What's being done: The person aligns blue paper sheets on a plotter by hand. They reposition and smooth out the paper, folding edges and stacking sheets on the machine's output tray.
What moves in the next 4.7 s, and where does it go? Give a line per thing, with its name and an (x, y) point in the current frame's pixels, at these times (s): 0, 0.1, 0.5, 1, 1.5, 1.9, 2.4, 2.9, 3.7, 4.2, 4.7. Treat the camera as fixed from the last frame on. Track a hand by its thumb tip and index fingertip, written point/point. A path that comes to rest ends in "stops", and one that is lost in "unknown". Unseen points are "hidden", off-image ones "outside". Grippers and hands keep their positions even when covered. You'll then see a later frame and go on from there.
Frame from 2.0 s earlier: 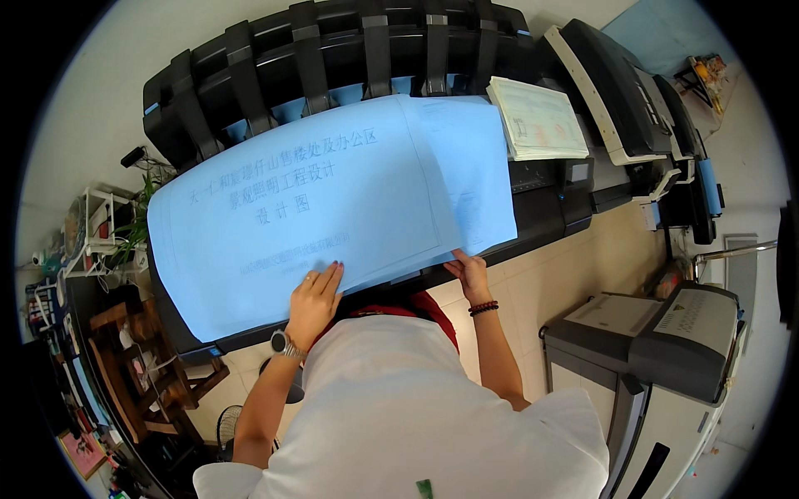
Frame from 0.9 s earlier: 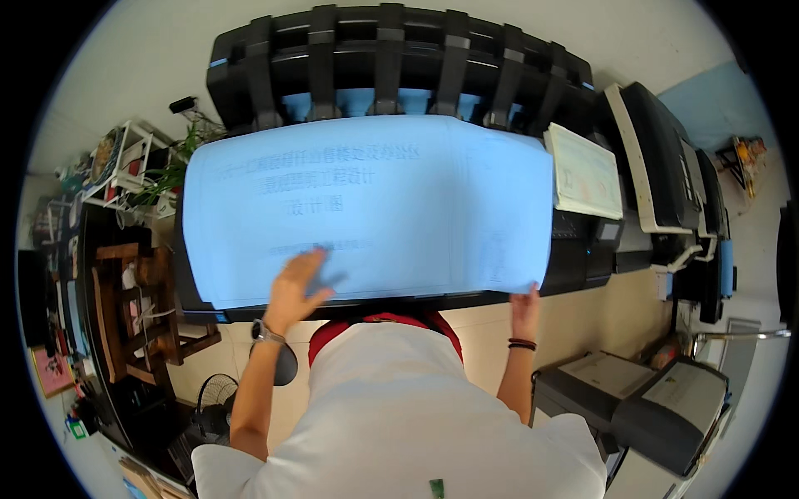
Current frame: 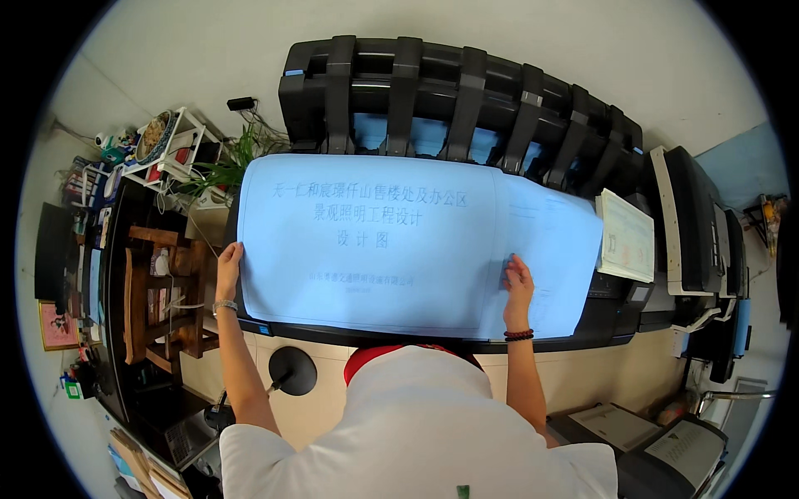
stack of blue sheets with printed title page: (381, 243) (382, 243) (389, 243) (393, 237) (406, 233) (394, 241) (395, 238) (395, 238) (376, 250) (385, 243) (382, 263)
left hand: (241, 243)/(247, 250) (245, 243)/(250, 248) (249, 246)/(251, 241) (240, 206)/(246, 217) (250, 196)/(254, 195) (242, 216)/(247, 215) (244, 196)/(247, 196) (254, 193)/(249, 180) (191, 255)/(178, 233) (182, 299)/(174, 289) (210, 311)/(208, 301)
right hand: (508, 269)/(511, 255) (504, 269)/(507, 254) (513, 269)/(514, 256) (542, 217)/(544, 204) (538, 186)/(537, 178) (552, 197)/(561, 198) (578, 211)/(585, 207) (478, 199)/(473, 168) (528, 223)/(550, 211) (598, 283)/(617, 273) (568, 301)/(579, 270)

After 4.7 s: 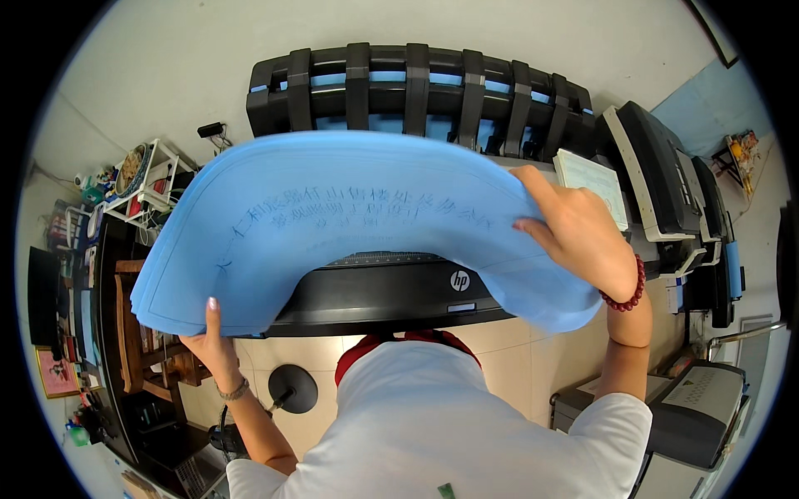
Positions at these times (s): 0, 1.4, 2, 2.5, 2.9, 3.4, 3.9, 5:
stack of blue sheets with printed title page: (350, 206) (360, 193) (380, 222) (364, 217) (363, 219) (355, 216) (372, 223) (369, 219)
left hand: (200, 294)/(197, 288) (211, 289)/(205, 284) (212, 263)/(211, 280) (247, 213)/(217, 195) (428, 310)/(454, 278) (411, 303)/(429, 281) (416, 301)/(427, 275) (410, 263)/(407, 271)
right hand: (526, 215)/(527, 181) (523, 183)/(528, 161) (511, 150)/(499, 129) (427, 131)/(422, 126) (438, 150)/(432, 132) (429, 147)/(424, 127) (462, 150)/(469, 131) (468, 243)/(455, 250)

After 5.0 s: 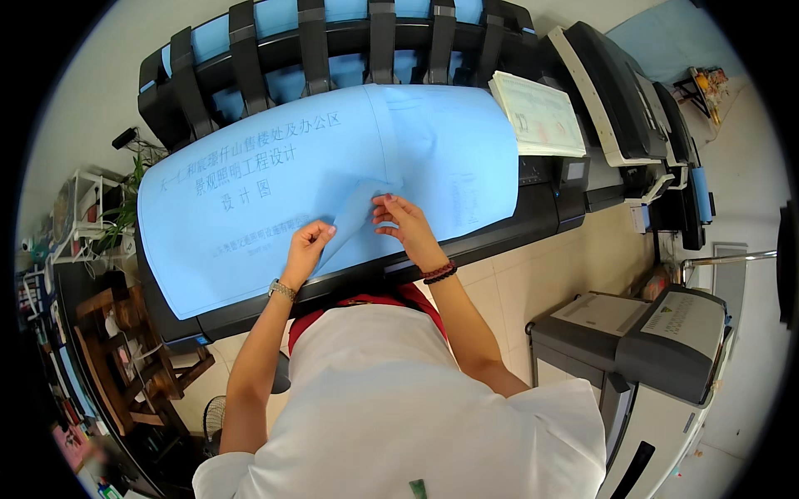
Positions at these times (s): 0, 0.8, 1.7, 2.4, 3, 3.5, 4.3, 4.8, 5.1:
stack of blue sheets with printed title page: (275, 193) (272, 197) (273, 193) (273, 192) (267, 187) (267, 190) (278, 195) (205, 271) (183, 298)
long blue drawing sheet: (347, 15) (347, 15) (347, 15) (283, 21) (286, 18) outside outside (284, 149) (283, 162)
left hand: (332, 230)/(331, 239) (325, 222)/(326, 239) (316, 217)/(316, 234) (260, 194)/(262, 201) (264, 194)/(264, 201) (266, 192)/(267, 198) (268, 189)/(268, 194) (283, 239)/(282, 236) (280, 217)/(278, 213)
right hand: (391, 196)/(378, 206) (427, 211)/(409, 214) (427, 168)/(430, 158) outside outside unknown

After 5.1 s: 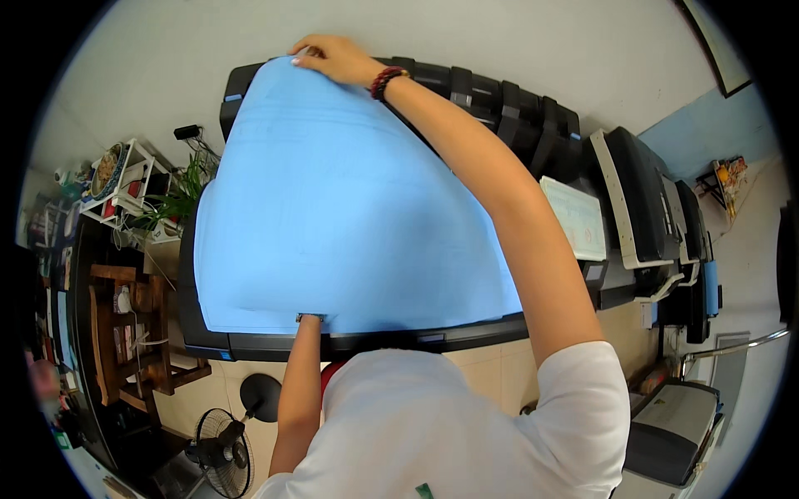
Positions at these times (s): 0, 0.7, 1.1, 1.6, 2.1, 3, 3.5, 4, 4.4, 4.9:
stack of blue sheets with printed title page: (218, 312) (240, 322) (246, 323) (250, 318) (223, 253) (111, 126) (113, 169) (123, 173) (125, 177) (131, 164)
long blue drawing sheet: (343, 218) (352, 244) (350, 236) (411, 240) (459, 248) (371, 253) (388, 251) (383, 247) (381, 249) (374, 252)
left hand: (330, 268)/(328, 263) (322, 266)/(317, 259) (317, 264)/(312, 255) (328, 271)/(321, 259) (273, 254)/(269, 243) unknown
right hand: (295, 63)/(298, 47) (491, 247)/(498, 237) (470, 256)/(475, 250) (547, 246)/(559, 217) (642, 333)/(647, 315) (595, 305)/(606, 288) (577, 295)/(589, 276) (562, 280)/(569, 262) (561, 290)/(568, 271) (545, 293)/(557, 272)

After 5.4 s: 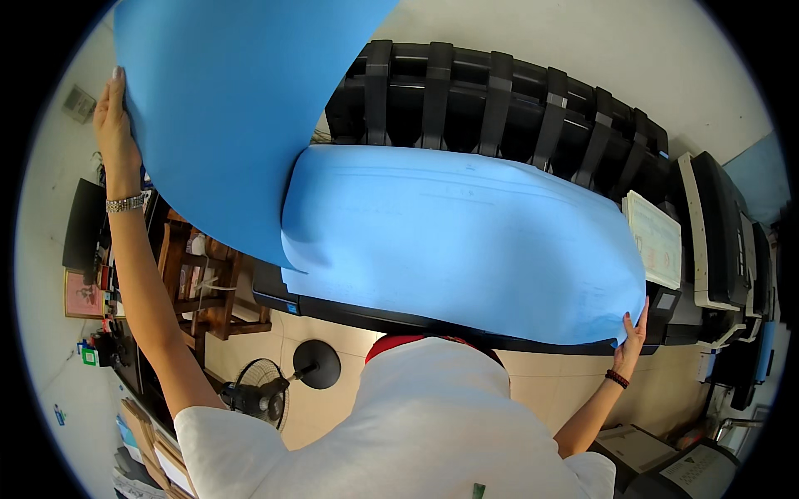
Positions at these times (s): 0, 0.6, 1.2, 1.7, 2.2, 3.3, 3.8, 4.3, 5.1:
stack of blue sheets with printed title page: (225, 112) (268, 101) (403, 219) (407, 232) (413, 227) (419, 233) (417, 228) (415, 223) (391, 275)
long blue drawing sheet: (462, 240) (463, 238) (519, 259) (576, 253) (576, 253) (576, 253) (576, 253) hidden hidden
left hand: (118, 76)/(131, 64) (171, 72)/(191, 74) (437, 255)/(429, 261) (460, 299)/(454, 297) (461, 313)/(472, 293) (305, 171)/(288, 173) (293, 163)/(292, 166) (279, 178)/(272, 162) (195, 301)/(175, 289)
right hand: (626, 313)/(644, 296) (620, 308)/(635, 291) (607, 298)/(616, 291) (531, 210)/(519, 213) (517, 208)/(537, 184) (505, 175)/(519, 162) (494, 186)/(512, 162) (502, 188)/(489, 158) (538, 254)/(552, 236)

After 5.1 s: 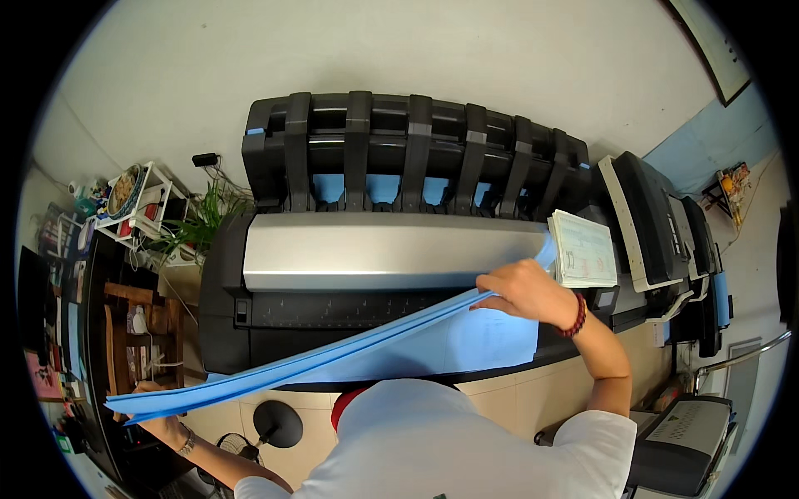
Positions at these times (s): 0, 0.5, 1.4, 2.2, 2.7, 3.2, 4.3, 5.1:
stack of blue sheets with printed title page: (343, 352) (360, 305) (371, 297) (372, 302) (394, 311) (396, 327) (416, 332) (410, 326)
left hand: (157, 395)/(133, 385) (161, 348)/(144, 330) (190, 345)/(177, 334) (185, 350)/(167, 337) (208, 369)/(196, 335) (209, 340)/(191, 319) (203, 340)/(193, 312) (231, 338)/(223, 313)
right hand: (478, 307)/(489, 287) (534, 299)/(544, 284) (534, 297)/(541, 271) (539, 291)/(546, 269) (532, 293)/(545, 274) (540, 299)/(554, 283) (561, 318)/(569, 302) (545, 312)/(557, 291)

